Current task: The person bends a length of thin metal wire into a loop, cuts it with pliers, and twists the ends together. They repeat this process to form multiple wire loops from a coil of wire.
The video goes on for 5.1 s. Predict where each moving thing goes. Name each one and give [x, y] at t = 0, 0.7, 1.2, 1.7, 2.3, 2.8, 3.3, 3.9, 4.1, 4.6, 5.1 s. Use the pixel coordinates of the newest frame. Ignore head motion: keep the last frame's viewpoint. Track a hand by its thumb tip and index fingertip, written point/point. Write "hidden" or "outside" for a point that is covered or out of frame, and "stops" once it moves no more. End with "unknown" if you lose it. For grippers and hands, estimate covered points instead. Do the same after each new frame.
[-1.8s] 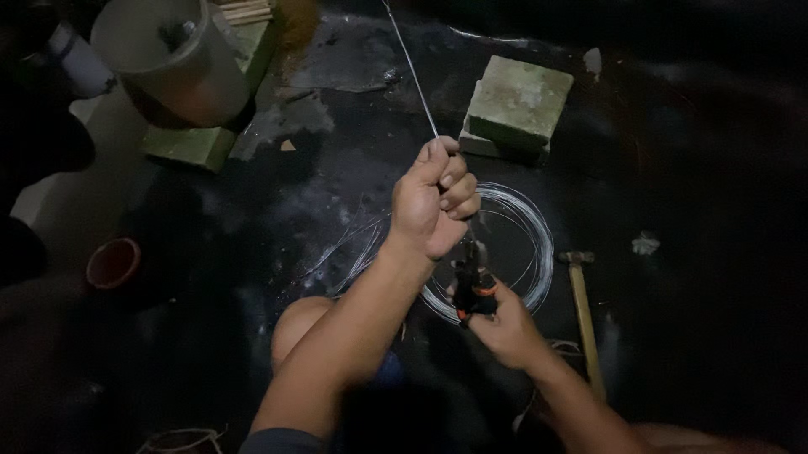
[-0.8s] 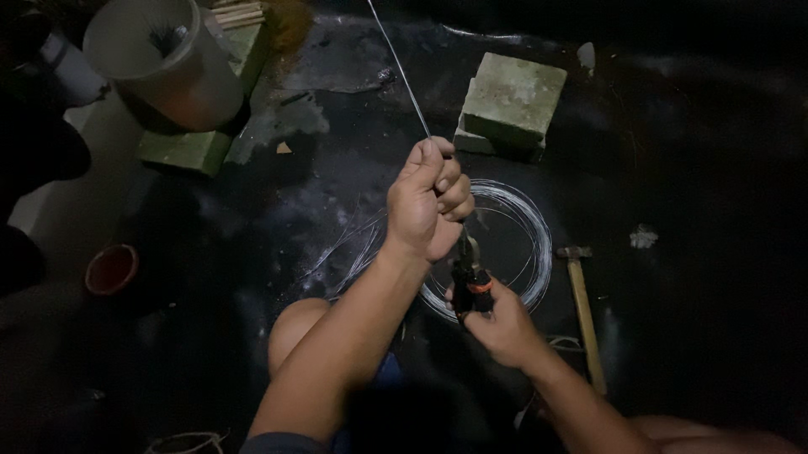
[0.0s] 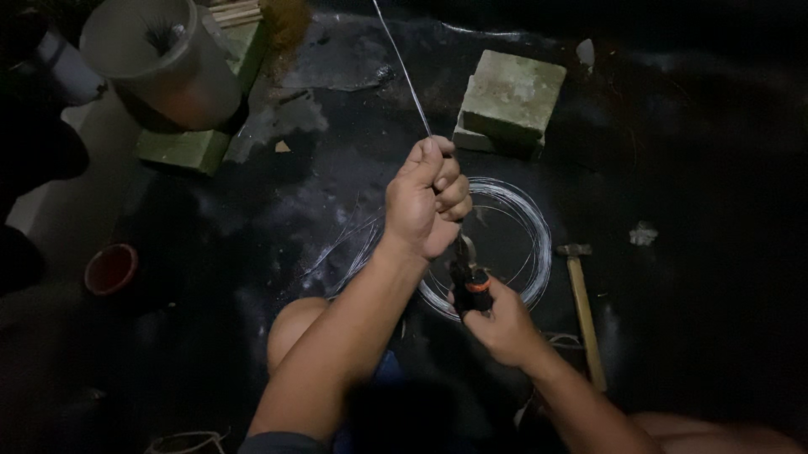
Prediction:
orange and black cutting pliers: [470, 276] [457, 291] [509, 354] [521, 362] stops
gray metal pliers: [563, 340] [563, 340] [563, 340] [567, 340] [576, 296] [671, 194] [643, 208] [639, 236] [646, 240] [641, 242] [635, 236]
length of thin metal wire: [429, 135] [420, 115] [477, 106] [491, 97] [494, 109] [530, 146] [563, 153] [599, 191] [602, 201] [620, 207] [612, 205]
left hand: [426, 141]/[445, 147] [425, 125]/[441, 132] [479, 125]/[495, 114] [502, 133]/[508, 118] [485, 120]/[503, 106] [538, 138]/[554, 119] [557, 162]/[562, 158] [599, 196]/[598, 199] [604, 204]/[605, 208] [633, 208]/[626, 215] [623, 205]/[619, 214]
right hand: [466, 311]/[454, 293] [460, 305]/[460, 276] [501, 358]/[525, 340] [550, 344]/[557, 327] [563, 286]/[567, 275] [662, 184]/[645, 166] [613, 214]/[592, 189] [628, 267]/[630, 202] [637, 271]/[635, 197] [634, 269]/[628, 205] [623, 258]/[628, 199]

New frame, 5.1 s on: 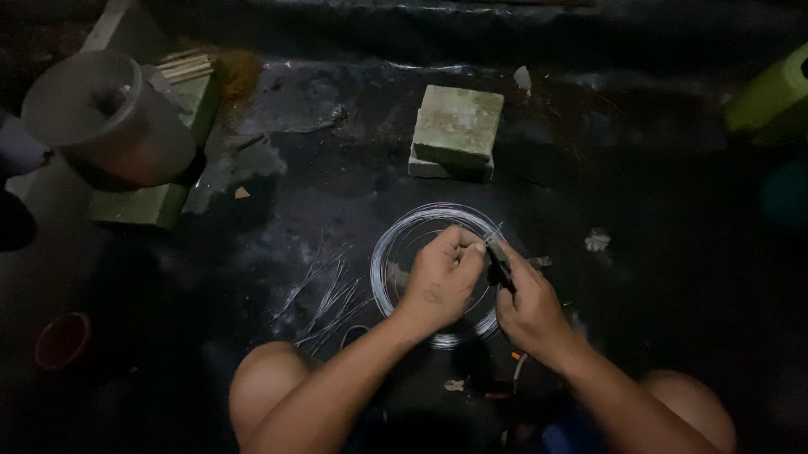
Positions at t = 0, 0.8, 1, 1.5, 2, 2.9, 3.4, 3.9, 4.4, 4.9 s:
gray metal pliers: [501, 269] [506, 265] [511, 261] [514, 265] [516, 255] [538, 185] [533, 191] [535, 191] [535, 194] [524, 192]
length of thin metal wire: [482, 245] [488, 245] [493, 247] [492, 253] [495, 238] [526, 167] [521, 175] [519, 177] [515, 180] [511, 174]
left hand: [482, 246]/[484, 253] [486, 246]/[488, 251] [491, 253]/[495, 260] [489, 255]/[497, 269] [493, 244]/[494, 241] [525, 173]/[531, 160] [520, 181]/[522, 176] [521, 183]/[519, 180] [517, 187]/[516, 185] [512, 178]/[521, 187]
right hand: [503, 287]/[499, 236] [505, 280]/[498, 234] [510, 279]/[495, 228] [520, 281]/[498, 231] [521, 270]/[507, 222] [542, 206]/[530, 146] [536, 205]/[524, 152] [542, 206]/[526, 155] [530, 197]/[519, 170] [527, 205]/[515, 154]

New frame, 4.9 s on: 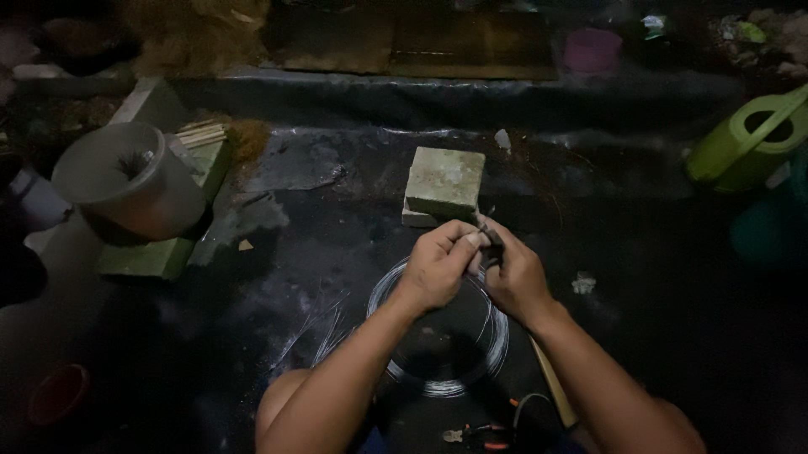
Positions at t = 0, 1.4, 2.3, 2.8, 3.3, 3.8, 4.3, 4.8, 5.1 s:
gray metal pliers: [492, 247] [490, 250] [495, 260] [493, 259] [491, 260] [485, 254] [487, 256] [497, 268] [498, 328]
length of thin metal wire: [478, 232] [473, 233] [481, 248] [480, 250] [479, 250] [475, 248] [473, 249] [417, 219] [357, 200]
left hand: [477, 236]/[486, 243] [473, 238]/[471, 237] [479, 248]/[488, 254] [479, 253]/[484, 265] [478, 252]/[482, 263] [474, 250]/[481, 260] [473, 250]/[478, 263] [414, 217]/[423, 219] [350, 191]/[361, 194]
right hand: [497, 259]/[482, 214] [497, 261]/[484, 225] [492, 266]/[475, 227] [487, 257]/[478, 238] [488, 258]/[482, 246] [483, 258]/[476, 235] [468, 259]/[480, 228] [488, 282]/[488, 275] [488, 341]/[502, 317]

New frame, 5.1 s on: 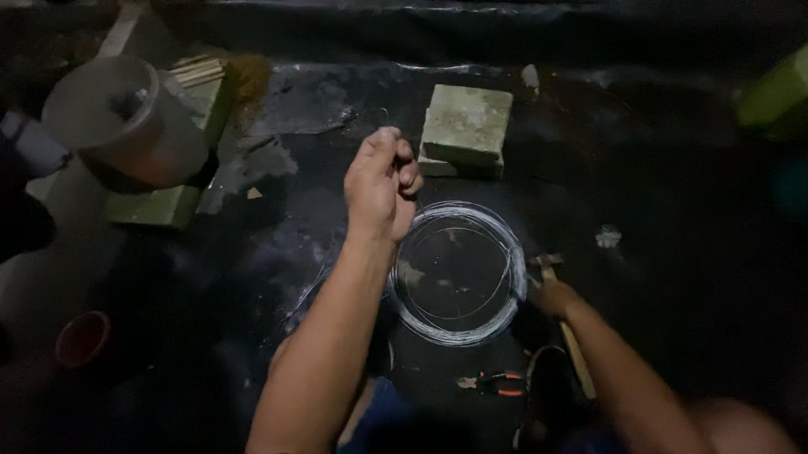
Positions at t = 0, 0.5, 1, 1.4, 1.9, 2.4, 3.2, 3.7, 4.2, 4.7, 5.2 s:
gray metal pliers: [538, 288] [532, 353] [551, 363] stops
length of thin metal wire: [390, 141] [400, 161] [435, 248] [455, 252] [528, 226] [467, 239] [485, 210] [455, 196] [457, 196] [452, 208] [440, 232]
left hand: [382, 130]/[395, 133] [404, 149]/[412, 147] [504, 233]/[497, 224] [511, 244]/[505, 248] [497, 231]/[485, 228] [445, 230]/[456, 227] [504, 241]/[514, 247] [467, 199]/[481, 197] [468, 201]/[483, 201] [452, 185]/[468, 186] [418, 166]/[434, 160]
right hand: [519, 298]/[534, 274] [509, 355]/[509, 338] [520, 224]/[510, 225] [542, 237]/[536, 236] [668, 213]/[657, 221] [568, 280]/[547, 281] [501, 271]/[494, 271] [495, 292]/[482, 293] [492, 292]/[480, 293] [490, 310]/[479, 305] [476, 318]/[465, 319]

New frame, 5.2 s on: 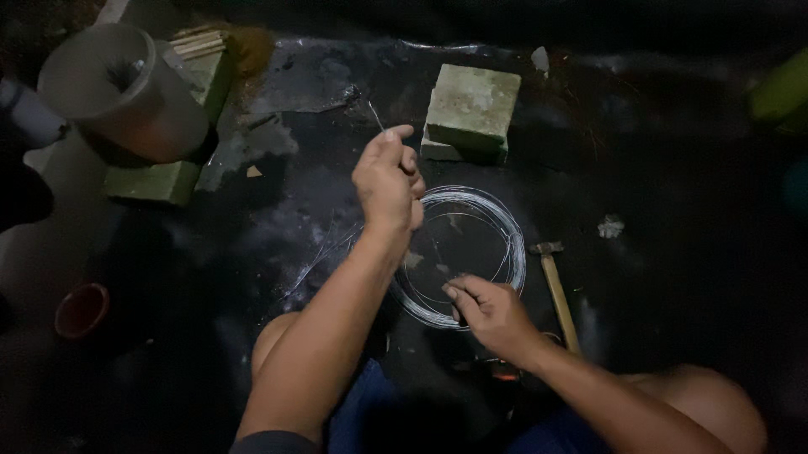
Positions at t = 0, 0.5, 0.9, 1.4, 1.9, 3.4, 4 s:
length of thin metal wire: [414, 202] [408, 223] [367, 166] hidden hidden [492, 186] [496, 190]
left hand: [391, 132]/[409, 127] [362, 119]/[385, 108] [332, 120]/[356, 105] [274, 107]/[296, 95] [368, 110]/[389, 112] [480, 125]/[492, 124] [484, 134]/[494, 125]
right hand: [449, 290]/[440, 291] [445, 300]/[439, 306] [486, 248]/[491, 226] [500, 274]/[504, 258] [497, 252]/[507, 260] [501, 233]/[495, 216] [498, 246]/[495, 228]

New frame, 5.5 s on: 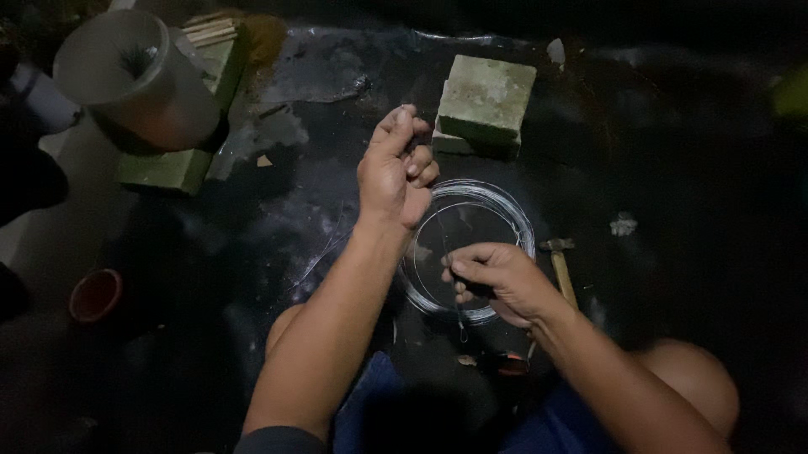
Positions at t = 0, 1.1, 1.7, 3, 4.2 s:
length of thin metal wire: [439, 224] [444, 210] [441, 210] [407, 193] [394, 198]
left hand: [400, 117]/[408, 112] [421, 117]/[431, 112] [416, 113]/[429, 110] [328, 81]/[338, 75] [276, 77]/[283, 74]
right hand: [457, 262]/[447, 262] [455, 256]/[448, 249] [455, 257]/[447, 254] [460, 273]/[450, 275] [464, 278]/[455, 279]

